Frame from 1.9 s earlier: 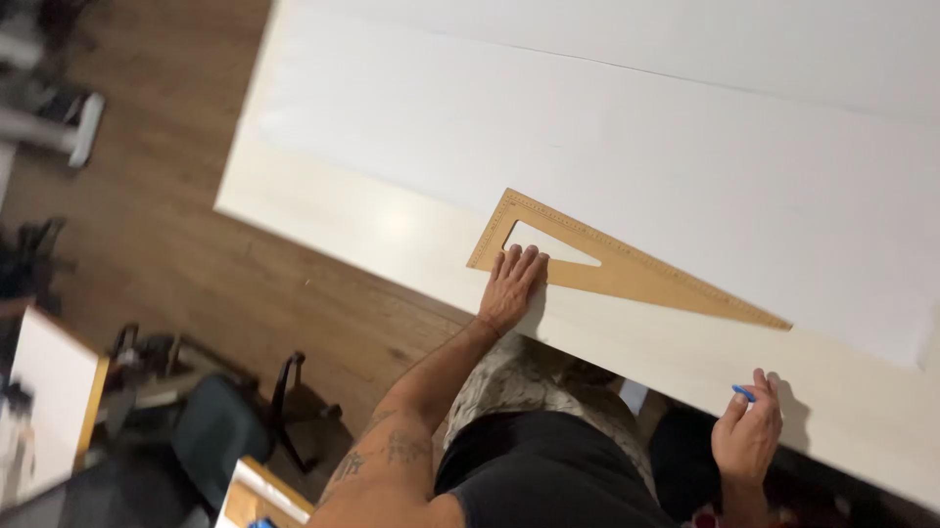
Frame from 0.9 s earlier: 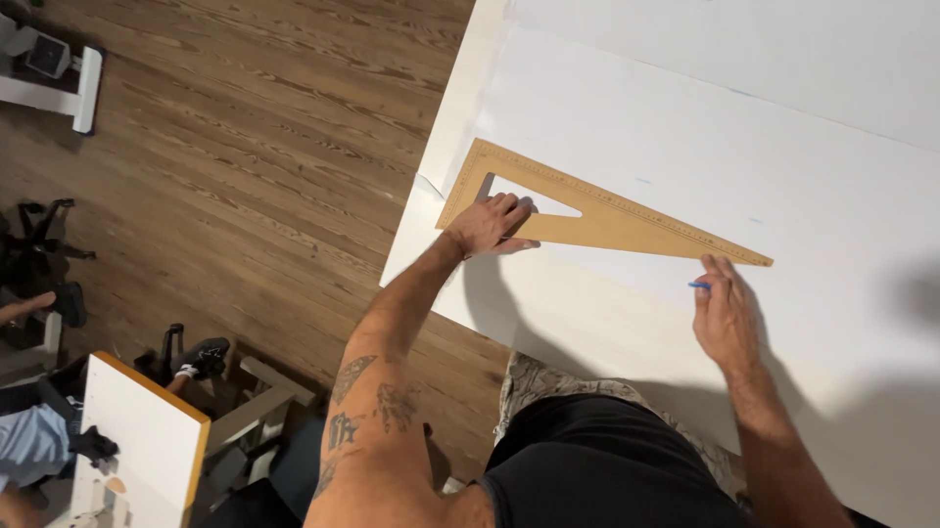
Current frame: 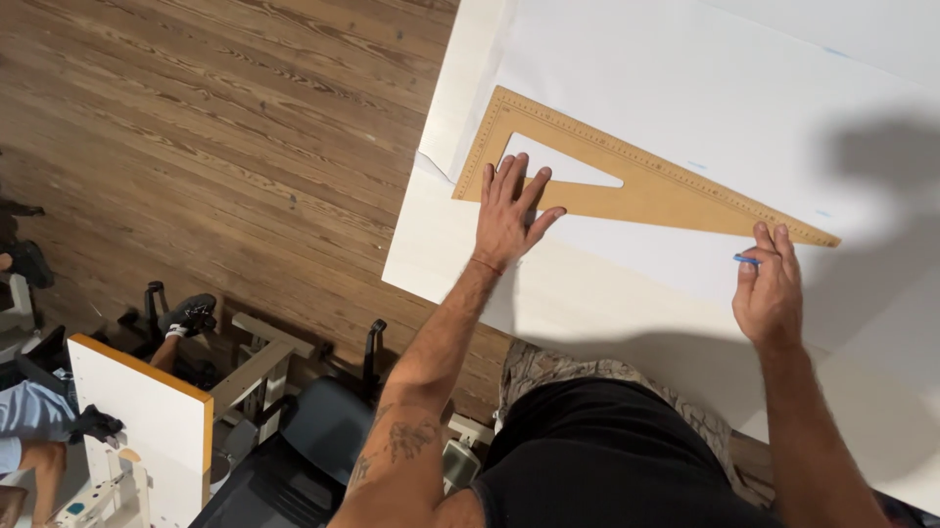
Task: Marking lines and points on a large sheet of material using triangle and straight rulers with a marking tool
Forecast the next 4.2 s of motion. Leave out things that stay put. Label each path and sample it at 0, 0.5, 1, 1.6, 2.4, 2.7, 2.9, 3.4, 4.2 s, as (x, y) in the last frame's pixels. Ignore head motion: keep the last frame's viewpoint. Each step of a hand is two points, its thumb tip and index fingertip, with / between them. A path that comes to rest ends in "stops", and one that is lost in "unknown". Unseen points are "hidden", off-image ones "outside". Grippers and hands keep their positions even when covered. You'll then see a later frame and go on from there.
blue marking chalk: (746, 260) (750, 253) (756, 242) (749, 245) (751, 248) stops
left hand: (561, 212)/(547, 170) (569, 206)/(550, 159) (565, 204)/(550, 158) (563, 204)/(547, 160) (559, 203)/(531, 157) stops
right hand: (749, 265)/(746, 255) (749, 254)/(750, 252) (753, 242)/(756, 241) (747, 246)/(749, 243) (756, 253)/(750, 245) stops

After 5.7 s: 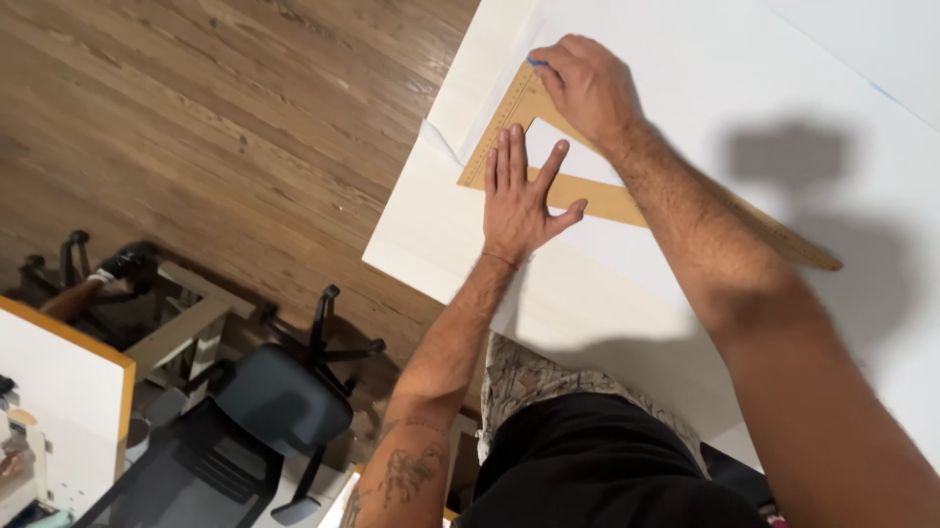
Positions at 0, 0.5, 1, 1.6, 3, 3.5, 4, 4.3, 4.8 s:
wooden triangle ruler: (614, 198) (639, 194) (651, 174) (819, 295) (853, 297) stops
blue marking chalk: (535, 62) (764, 233) outside (897, 445) outside (894, 251) outside outside outside
left hand: (587, 201)/(562, 143) (587, 198)/(564, 140) (590, 195)/(573, 132) (754, 315)/(755, 256) (793, 314)/(759, 250) (791, 317)/(776, 257) (788, 316)/(779, 261) (788, 315)/(780, 260) (797, 327)/(792, 270)
right hand: (540, 68)/(535, 57) (625, 131)/(629, 139) outside (900, 456)/(900, 443) outside (902, 259)/(901, 247) (779, 212)/(773, 206) (884, 290)/(874, 275) outside

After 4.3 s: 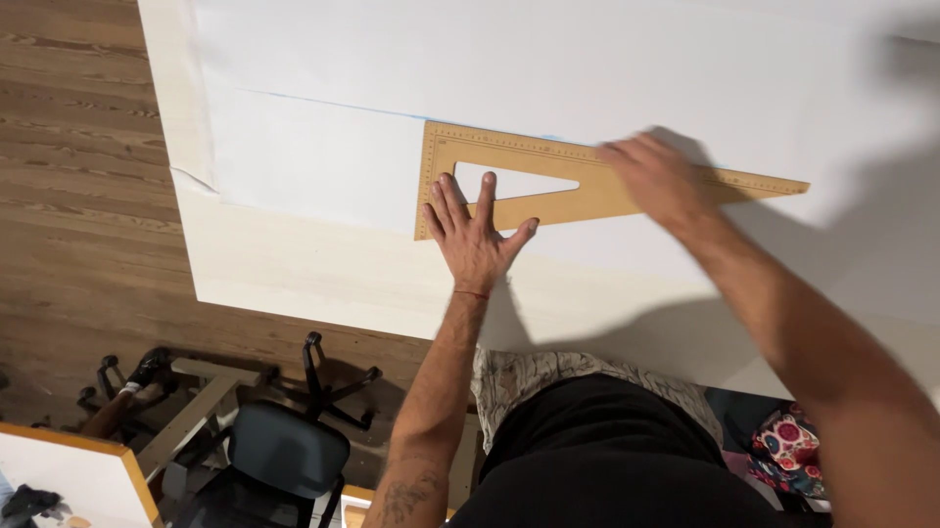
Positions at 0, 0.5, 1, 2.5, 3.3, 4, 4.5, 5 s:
wooden triangle ruler: (576, 180) (583, 182) (676, 207) (782, 215) (767, 215) (836, 225) (826, 216) (822, 219)
blue marking chalk: (743, 214) (846, 270) (868, 266) hidden (902, 216) outside outside hidden
left hand: (538, 221)/(490, 175) (544, 230)/(502, 179) (630, 251)/(594, 207) (719, 258)/(685, 209) (716, 258)/(681, 210) (777, 274)/(742, 225) (777, 264)/(718, 215) (774, 265)/(714, 216)
right hand: (618, 163)/(598, 153) (857, 286)/(851, 277) (882, 276)/(880, 269) (674, 166)/(672, 167) (905, 226)/(911, 223) outside outside outside

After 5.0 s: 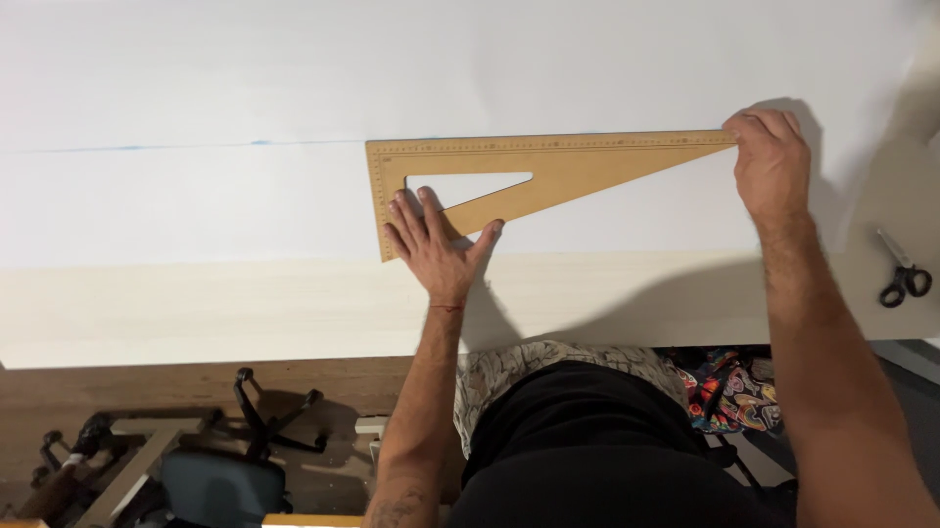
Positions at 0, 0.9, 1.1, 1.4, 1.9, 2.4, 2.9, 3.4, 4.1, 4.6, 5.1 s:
wooden triangle ruler: (526, 173) (537, 174) (538, 173) (548, 177) (552, 171) (646, 169) (659, 169) stops
blue marking chalk: hidden hidden hidden hidden hidden (830, 232) (829, 212) (848, 184) hidden hidden hidden
left hand: (501, 226)/(420, 190) (499, 222)/(418, 190) (498, 222)/(415, 192) (501, 230)/(419, 196) (521, 237)/(491, 202) (632, 233)/(608, 199) (645, 230)/(621, 196) (647, 228)/(623, 192) (646, 225)/(620, 190) (641, 224)/(617, 190) (637, 234)/(612, 198)
right hand: (754, 132)/(726, 126) (684, 131)/(661, 130) (581, 137)/(558, 129) (424, 152)/(398, 136) (608, 213)/(604, 210) (834, 235)/(835, 230) (836, 215)/(836, 208) (864, 189)/(859, 186) (920, 135)/(899, 122) (780, 130)/(771, 129) (470, 222)/(454, 212)

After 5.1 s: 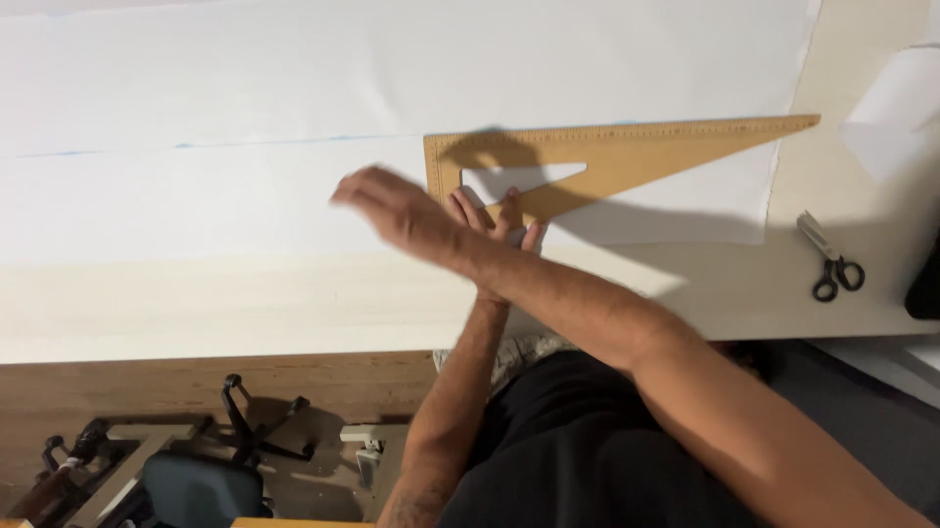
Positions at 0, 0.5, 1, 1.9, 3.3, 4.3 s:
wooden triangle ruler: (585, 163) (529, 220) (511, 226) (457, 220) stops
blue marking chalk: hidden hidden (599, 282) (246, 311) hidden hidden
large white fabric sheet: (338, 125) (338, 125) (338, 125) (338, 125) (258, 99) (244, 112)
left hand: (543, 227)/(513, 192) (486, 279)/(458, 251) (432, 314)/(408, 277) (131, 445)/(110, 435) outside outside
right hand: (353, 214)/(334, 204) (639, 261)/(631, 254) (597, 281)/(598, 277) (241, 298)/(241, 300) (93, 351)/(118, 352) outside

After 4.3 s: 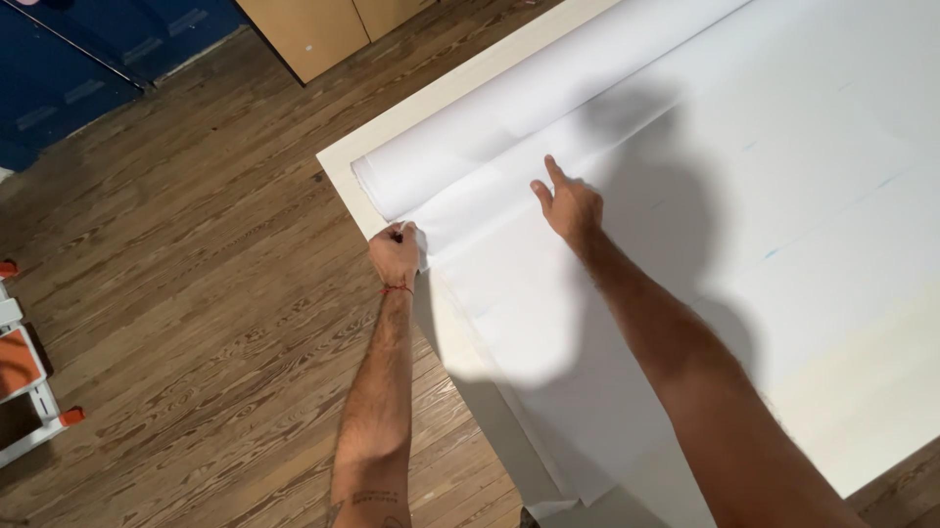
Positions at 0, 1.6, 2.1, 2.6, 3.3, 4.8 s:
green straight ruler: hidden hidden hidden hidden (373, 86) (537, 54)
large white fabric sheet: (720, 242) (644, 259) (648, 304) (664, 218) (664, 218) (690, 248)
right hand: (534, 186)/(549, 160) (485, 202)/(492, 181) (398, 253)/(418, 225) (313, 404)/(317, 396) (272, 82)/(274, 97) outside

